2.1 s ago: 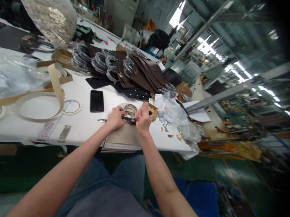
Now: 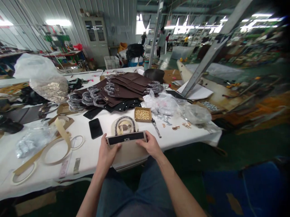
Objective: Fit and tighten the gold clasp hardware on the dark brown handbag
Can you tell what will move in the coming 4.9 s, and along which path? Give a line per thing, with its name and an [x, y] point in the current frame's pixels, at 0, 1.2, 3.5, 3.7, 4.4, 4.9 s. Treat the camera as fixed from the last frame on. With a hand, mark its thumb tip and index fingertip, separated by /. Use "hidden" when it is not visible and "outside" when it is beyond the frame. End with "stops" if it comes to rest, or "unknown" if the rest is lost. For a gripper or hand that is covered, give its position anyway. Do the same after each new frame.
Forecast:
dark brown handbag with beige lining: [127, 149] [117, 178] [152, 166] [179, 191] [123, 166] [136, 159]
right hand: [136, 141]/[139, 136] [136, 213]/[129, 173] unknown

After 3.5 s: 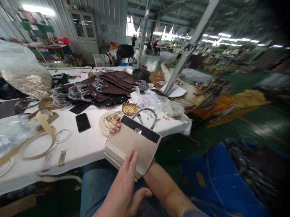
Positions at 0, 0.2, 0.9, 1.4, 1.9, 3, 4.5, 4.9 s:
dark brown handbag with beige lining: [132, 145] [149, 155] [108, 143] [121, 144] [115, 148] [110, 145] [106, 150] [106, 151]
small gold clasp piece: hidden hidden hidden hidden [167, 117] [112, 144] [94, 144] [95, 145]
left hand: [144, 187]/[137, 153] [153, 193]/[130, 148] [100, 139]/[79, 132] [108, 137]/[106, 141] [102, 143]/[101, 146] [95, 142]/[97, 150] [95, 147]/[99, 152] [95, 150]/[99, 154]

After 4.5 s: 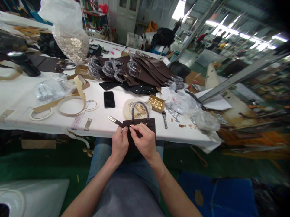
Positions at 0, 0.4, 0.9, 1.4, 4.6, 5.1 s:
dark brown handbag with beige lining: [137, 135] [136, 136] [135, 138] [136, 138] [99, 148] [97, 145]
left hand: [126, 128]/[127, 134] [125, 131]/[126, 135] [123, 133]/[125, 137] [124, 134]/[126, 136] [105, 149]/[102, 153] [104, 153]/[100, 153]
right hand: [134, 128]/[130, 129] [133, 129]/[130, 130] [131, 132]/[128, 135] [130, 132]/[127, 135] unknown

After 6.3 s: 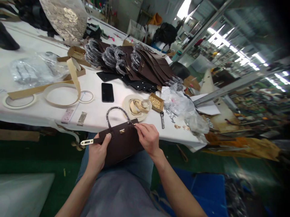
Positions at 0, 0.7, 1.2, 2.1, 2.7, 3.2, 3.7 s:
dark brown handbag with beige lining: [121, 143] [126, 142] [127, 143] [130, 144] [147, 142] [142, 146] [136, 151]
left hand: [111, 134]/[109, 132] [118, 131]/[113, 130] [119, 132]/[115, 131] [124, 135]/[121, 133] [142, 131]/[137, 127] unknown
right hand: [138, 128]/[134, 125] [141, 125]/[139, 124] [142, 128]/[140, 127] [142, 129]/[140, 130] [154, 135]/[166, 122] unknown

